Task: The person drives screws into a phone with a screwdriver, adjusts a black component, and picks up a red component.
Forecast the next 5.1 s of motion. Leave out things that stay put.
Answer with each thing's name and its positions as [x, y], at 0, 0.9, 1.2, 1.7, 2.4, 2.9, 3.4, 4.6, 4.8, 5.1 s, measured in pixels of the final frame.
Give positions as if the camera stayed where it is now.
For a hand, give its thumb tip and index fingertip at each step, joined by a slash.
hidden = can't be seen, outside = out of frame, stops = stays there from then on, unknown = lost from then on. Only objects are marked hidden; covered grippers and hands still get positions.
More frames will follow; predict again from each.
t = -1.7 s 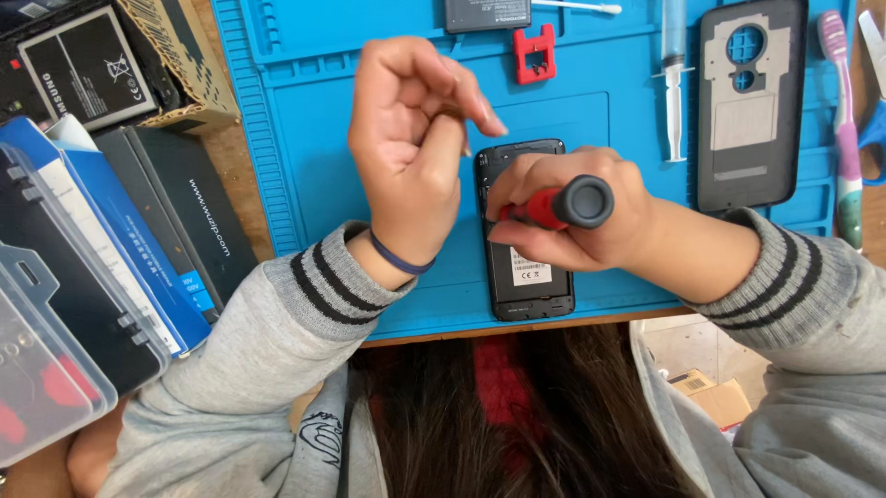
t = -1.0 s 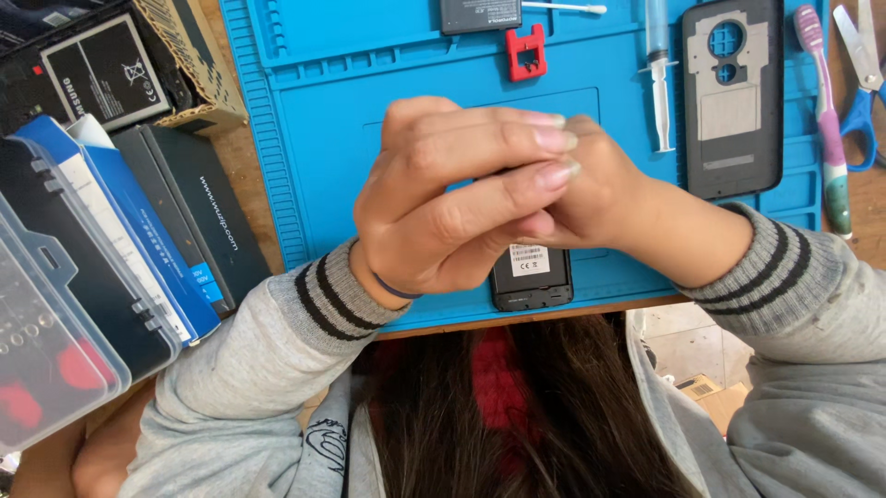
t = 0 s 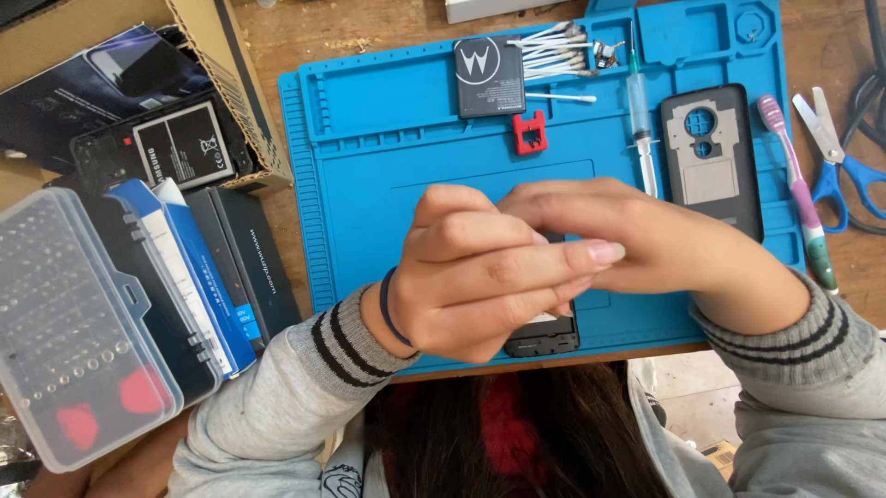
left hand: [547, 289]/[589, 275] [535, 265]/[576, 247] [539, 255]/[574, 247] [542, 281]/[583, 263] [554, 278]/[595, 256] [549, 277]/[594, 266] [530, 293]/[592, 257] [511, 285]/[589, 275] [520, 278]/[591, 273] [521, 276]/[580, 269]
right hand: [534, 274]/[504, 252] [519, 271]/[554, 242] [559, 249]/[537, 237] [524, 287]/[535, 295] [513, 304]/[564, 252] [516, 267]/[544, 239] [530, 277]/[536, 232] [525, 295]/[556, 258] [524, 276]/[550, 247] [550, 273]/[545, 276]

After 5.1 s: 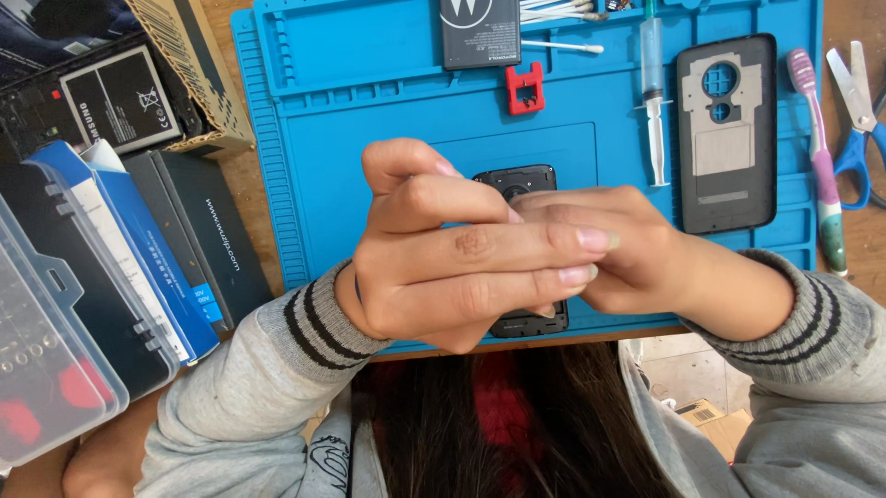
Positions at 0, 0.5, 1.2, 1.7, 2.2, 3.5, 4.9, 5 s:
left hand: [505, 271]/[575, 261] [520, 341]/[574, 255] [508, 428]/[574, 265] [519, 402]/[570, 268] [521, 297]/[564, 264] [518, 296]/[561, 252] [543, 328]/[588, 294] [538, 316]/[579, 278]
right hand: [541, 262]/[535, 263] [551, 277]/[518, 239] [543, 258]/[518, 237] [541, 263]/[525, 240] [539, 256]/[532, 241] [533, 249]/[522, 235] [530, 302]/[543, 259] [525, 287]/[527, 249]

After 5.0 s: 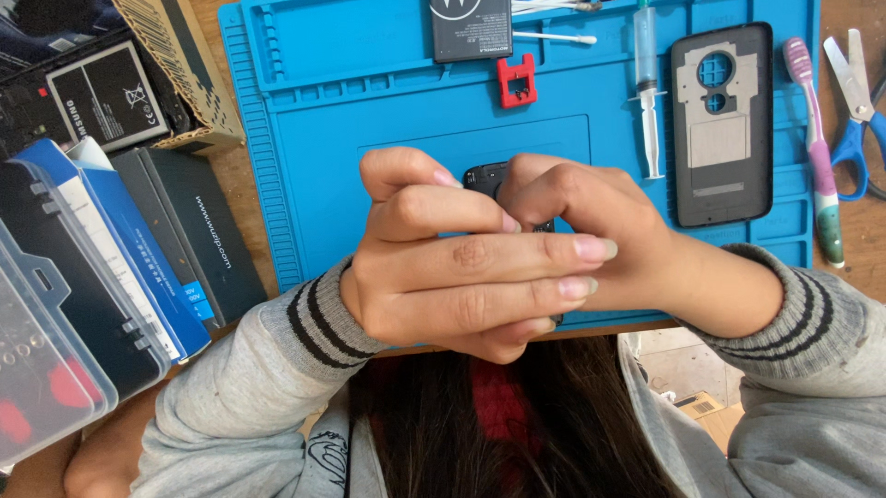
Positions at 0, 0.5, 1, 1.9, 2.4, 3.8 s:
red and black screwdriver: hidden hidden hidden [665, 82] [664, 105] [699, 67]
left hand: [526, 308]/[569, 270] [513, 279]/[562, 242] [515, 278]/[568, 245] [507, 78]/[509, 76] [509, 61]/[520, 77] [541, 86]/[525, 99]
right hand: [514, 280]/[517, 241] [521, 252]/[492, 226] [518, 241]/[540, 236] [683, 61]/[658, 4] [670, 30]/[649, 68] [769, 53]/outside

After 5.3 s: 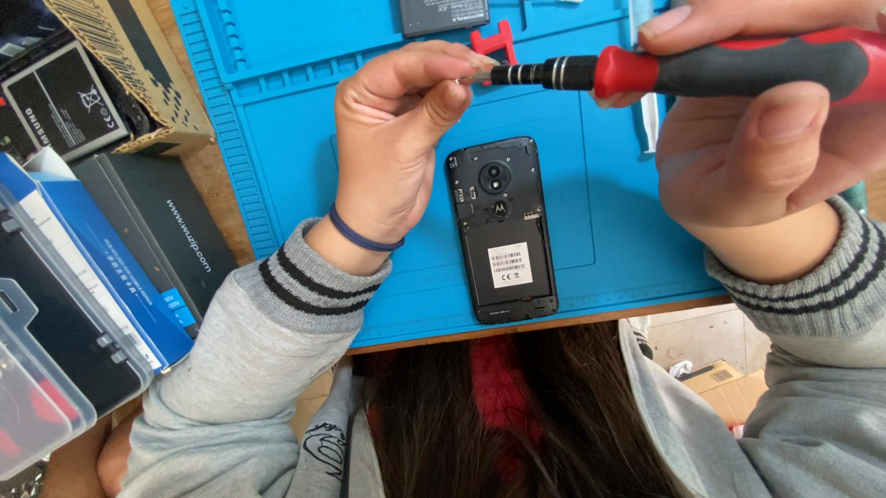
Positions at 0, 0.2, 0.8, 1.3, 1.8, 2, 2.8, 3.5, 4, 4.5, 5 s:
red and black screwdriver: [706, 71] [705, 75] [702, 81] [667, 98] [663, 144] [632, 197] [556, 225] [542, 239] [561, 254] [507, 239] hidden
tiny black screw: [467, 80] [467, 80] [468, 79] [463, 98] [481, 164] [469, 198] hidden hidden hidden hidden hidden
left hand: [467, 85]/[467, 71] [465, 83]/[468, 69] [469, 84]/[469, 72] [473, 108]/[463, 94] [413, 201]/[450, 94] [292, 97]/[412, 72] [288, 82]/[410, 84] [293, 82]/[412, 92] [431, 324]/[500, 250] [481, 310]/[537, 290] [444, 303]/[528, 256]
right hand: [813, 114]/[731, 40] [804, 108]/[727, 37] [778, 119]/[704, 55] [713, 135]/[770, 33] [740, 143]/[625, 148] [604, 224]/[580, 168] [534, 258]/[511, 194] [520, 272]/[505, 210] [507, 250]/[507, 221] [495, 283]/[502, 238] [530, 231]/[501, 214]

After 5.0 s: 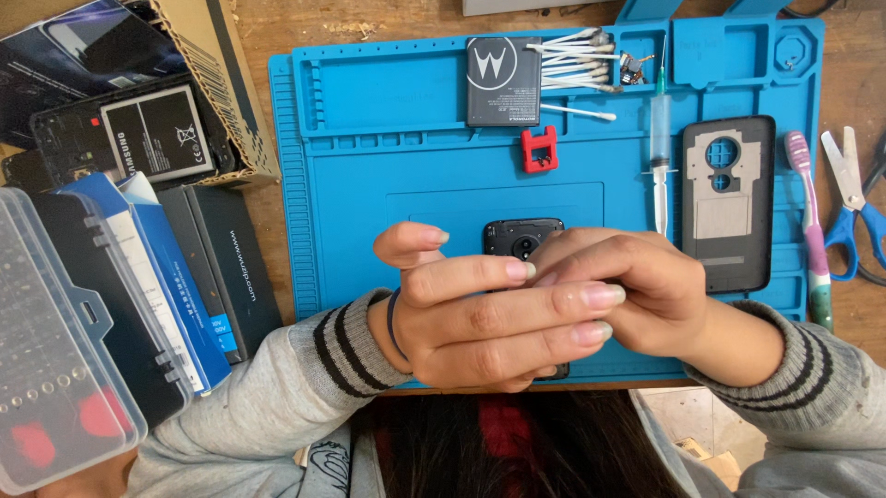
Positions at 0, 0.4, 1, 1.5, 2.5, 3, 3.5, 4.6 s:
left hand: [527, 361]/[591, 330] [531, 415]/[607, 331] [512, 422]/[598, 314] [507, 418]/[592, 320] [520, 422]/[606, 344] [520, 415]/[605, 335] [530, 391]/[604, 337] [522, 416]/[614, 350]
right hand: [589, 308]/[559, 290] [579, 345]/[567, 286] [582, 302]/[553, 251] [589, 316]/[589, 270] [554, 335]/[551, 289] [586, 328]/[577, 276] [608, 334]/[554, 291] [600, 343]/[575, 314]

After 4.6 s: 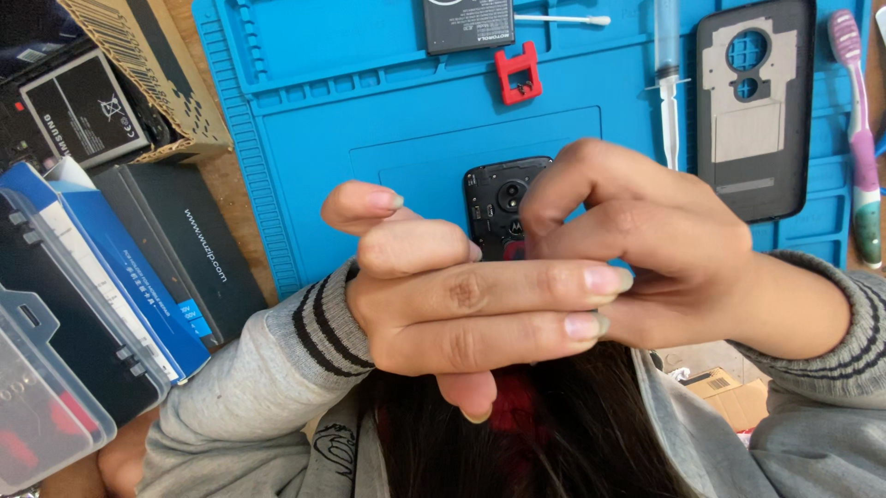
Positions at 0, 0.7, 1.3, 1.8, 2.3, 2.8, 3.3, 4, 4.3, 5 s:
left hand: [467, 409]/[590, 315] [441, 378]/[568, 295] [466, 394]/[594, 311] [454, 386]/[573, 297] [511, 331]/[568, 273] [503, 292]/[576, 278] [529, 309]/[597, 291] [523, 329]/[601, 301] [522, 330]/[593, 307] [520, 340]/[595, 315]
right hand: [567, 311]/[545, 274] [560, 251]/[527, 270] [545, 312]/[569, 271] [525, 306]/[565, 265] [546, 266]/[483, 227] [549, 272]/[504, 249] [552, 276]/[526, 282] [544, 321]/[524, 275] [543, 317]/[594, 274] [549, 309]/[549, 271]

